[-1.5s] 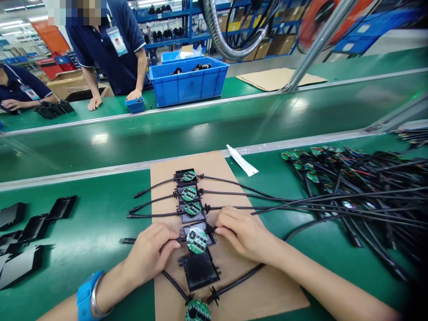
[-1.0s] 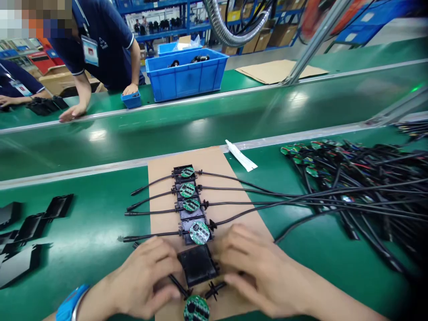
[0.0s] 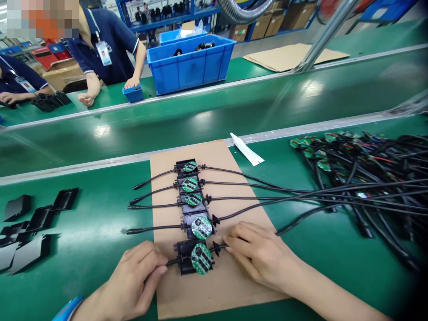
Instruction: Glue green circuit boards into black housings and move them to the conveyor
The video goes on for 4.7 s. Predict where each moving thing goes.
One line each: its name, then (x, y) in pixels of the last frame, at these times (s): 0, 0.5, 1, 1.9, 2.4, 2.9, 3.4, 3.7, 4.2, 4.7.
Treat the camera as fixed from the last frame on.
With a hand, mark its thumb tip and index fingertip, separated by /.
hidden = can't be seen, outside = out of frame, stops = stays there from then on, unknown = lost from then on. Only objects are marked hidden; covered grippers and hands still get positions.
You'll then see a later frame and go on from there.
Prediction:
white glue tube: (247, 151) (247, 151) (245, 145) (203, 163) (203, 173) (186, 158) (179, 135) (174, 139) (177, 138) (183, 136)
left hand: (159, 265)/(167, 267) (159, 258)/(163, 263) (185, 217)/(184, 221) (199, 176)/(198, 191) (203, 179)/(203, 193) (181, 151)/(183, 167) (191, 194)/(195, 177) stops
right hand: (233, 243)/(233, 251) (229, 245)/(229, 253) (244, 141)/(248, 145) (202, 174)/(208, 185) (202, 176)/(203, 186) (190, 166)/(165, 147) (174, 119)/(178, 134) (169, 123)/(176, 139) (172, 125)/(179, 140) (179, 121)/(185, 138)

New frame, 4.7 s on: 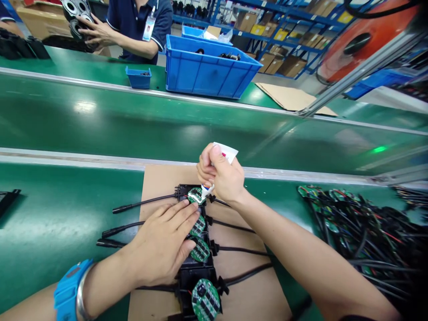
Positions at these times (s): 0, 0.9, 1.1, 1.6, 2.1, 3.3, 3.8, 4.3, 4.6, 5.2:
white glue tube: (217, 169) (213, 195) (210, 195) (232, 200) (228, 194) (244, 238) (276, 262) outside outside outside
left hand: (193, 242)/(201, 214) (180, 278)/(197, 247) (181, 279)/(199, 247) (181, 277)/(199, 246) (186, 298)/(201, 262) outside/(201, 284) outside outside outside outside
right hand: (215, 142)/(210, 164) (212, 179)/(205, 201) (209, 179)/(203, 202) (233, 183)/(225, 208) (225, 176)/(219, 200) (251, 215)/(238, 242) (290, 236)/(267, 265) outside outside outside

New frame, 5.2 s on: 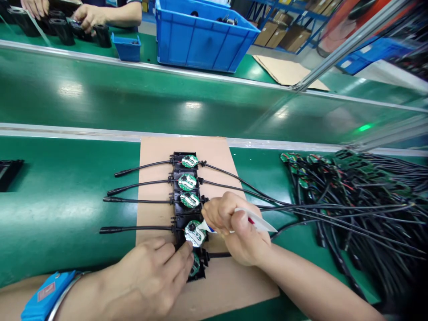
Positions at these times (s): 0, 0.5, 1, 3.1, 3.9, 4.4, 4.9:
white glue tube: (239, 223) (233, 248) (236, 266) hidden (266, 158) stops
round green circuit board with cables: (194, 264) (194, 264) (194, 264) (194, 264) (189, 266) (180, 259) (178, 256)
black plastic housing: (197, 266) (197, 266) (197, 266) (197, 266) (197, 266) (182, 263) (179, 260)
left hand: (179, 276)/(195, 256) outside/(189, 303) outside/(187, 301) (172, 263)/(178, 248) (168, 277)/(168, 275) (168, 268)/(172, 266) (150, 267)/(163, 262)
right hand: (243, 212)/(231, 229) (248, 259)/(229, 277) (240, 287)/(226, 301) unknown

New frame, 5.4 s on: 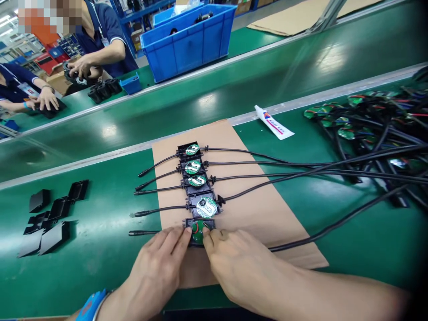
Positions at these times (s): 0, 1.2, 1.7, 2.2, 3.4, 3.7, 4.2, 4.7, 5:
left hand: (171, 248)/(188, 228) (196, 251)/(212, 236) (195, 253)/(214, 236) (178, 206)/(180, 208) (184, 209)/(189, 211) (186, 210)/(190, 217) (199, 214)/(210, 215) (197, 216)/(207, 217) (195, 217)/(215, 204)
right hand: (219, 258)/(202, 238) (228, 237)/(224, 246) (230, 232)/(226, 243) (236, 197)/(229, 199) (220, 218)/(211, 215) (219, 218)/(211, 215) (232, 214)/(231, 216) (224, 200)/(231, 212) (224, 197)/(233, 211)

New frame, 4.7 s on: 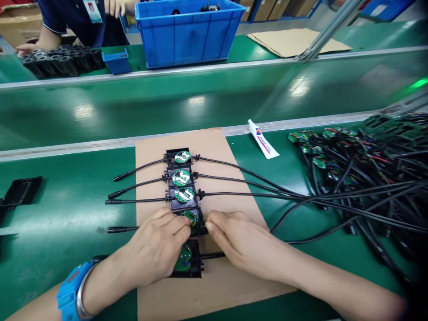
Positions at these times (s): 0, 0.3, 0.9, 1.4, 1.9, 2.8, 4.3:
left hand: (179, 237)/(189, 238) (177, 238)/(200, 224) (183, 238)/(202, 220) (185, 237)/(202, 219) (161, 202)/(166, 198) (164, 197)/(169, 199) (161, 196)/(157, 207)
right hand: (211, 222)/(216, 234) (210, 216)/(218, 233) (212, 219)/(217, 230) (216, 218)/(208, 224) (210, 196)/(204, 193) (193, 209)/(189, 206) (192, 213)/(189, 209)

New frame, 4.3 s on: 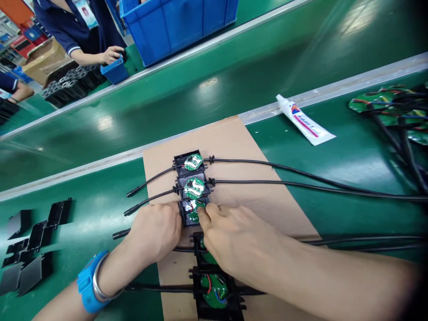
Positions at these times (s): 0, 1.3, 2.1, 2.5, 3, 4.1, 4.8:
round green circuit board with cables: (195, 211) (198, 206) (199, 207) (198, 224) stops
black plastic housing: (195, 213) (199, 211) (200, 213) (200, 226) stops
left hand: (173, 211)/(171, 222) (184, 228)/(204, 221) (191, 235)/(211, 212) (175, 209)/(186, 197) (166, 192)/(169, 195) (173, 192)/(179, 192) (175, 196)/(173, 204)
right hand: (211, 231)/(207, 225) (219, 201)/(227, 221) (221, 206)/(219, 215) (222, 193)/(213, 193) (211, 189)/(221, 197) (201, 197)/(199, 192) (205, 204)/(203, 202)

